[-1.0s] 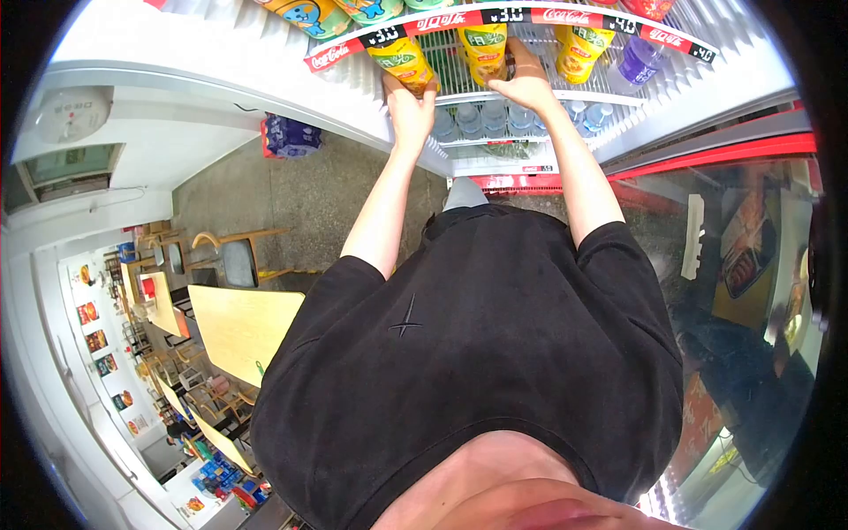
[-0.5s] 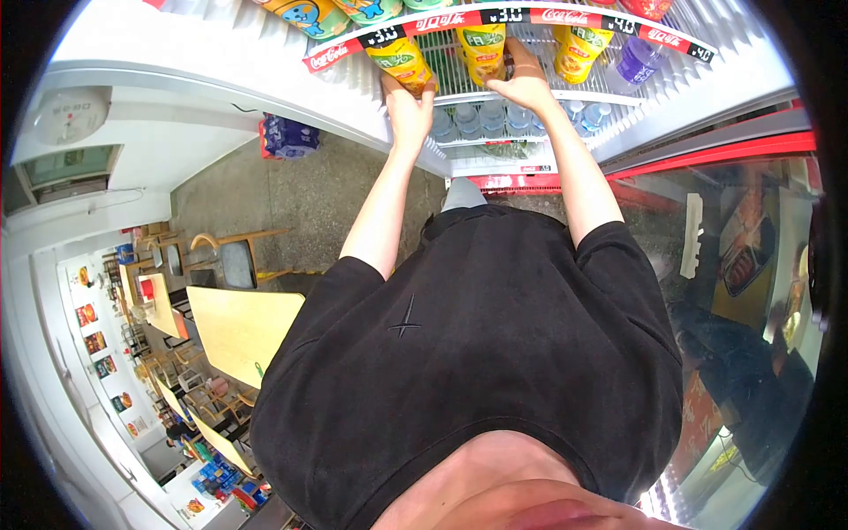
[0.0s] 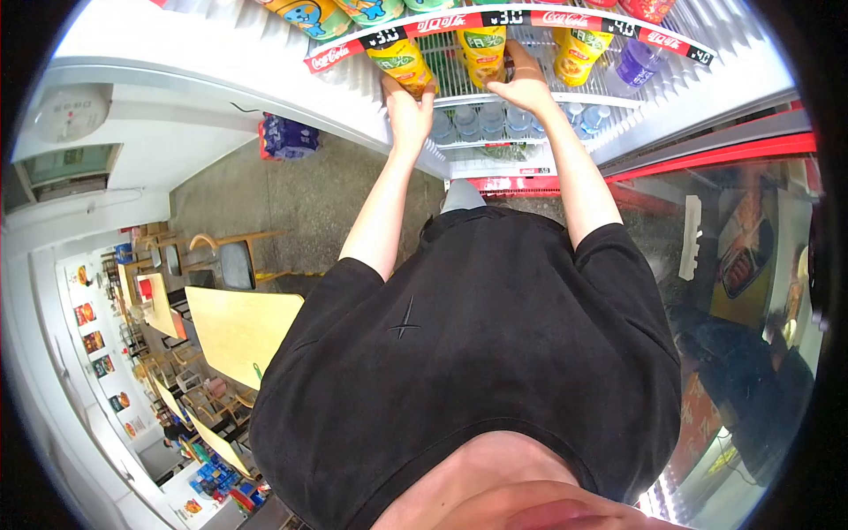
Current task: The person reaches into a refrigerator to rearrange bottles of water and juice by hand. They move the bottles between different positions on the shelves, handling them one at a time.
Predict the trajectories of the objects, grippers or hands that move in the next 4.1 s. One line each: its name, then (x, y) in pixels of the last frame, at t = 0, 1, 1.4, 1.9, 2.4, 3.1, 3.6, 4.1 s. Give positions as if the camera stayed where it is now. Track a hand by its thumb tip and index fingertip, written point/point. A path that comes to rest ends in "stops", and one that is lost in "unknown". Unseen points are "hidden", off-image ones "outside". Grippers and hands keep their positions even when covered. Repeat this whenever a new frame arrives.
yellow juice bottle: (484, 54) (479, 57) (480, 56) (476, 54) (468, 53) stops
left hand: (434, 84)/(397, 72) (430, 84)/(392, 71) (428, 86)/(381, 73) (479, 118)/(464, 91) (509, 100)/(497, 70) (491, 100)/(485, 77) (492, 102)/(483, 75) (492, 108)/(485, 82)
right hand: (483, 76)/(497, 45) (479, 82)/(489, 47) (479, 83)/(490, 49) (478, 86)/(488, 44) (486, 87)/(483, 41) (498, 67)/(498, 50) (494, 59)/(513, 36) (475, 23)/(492, 4)

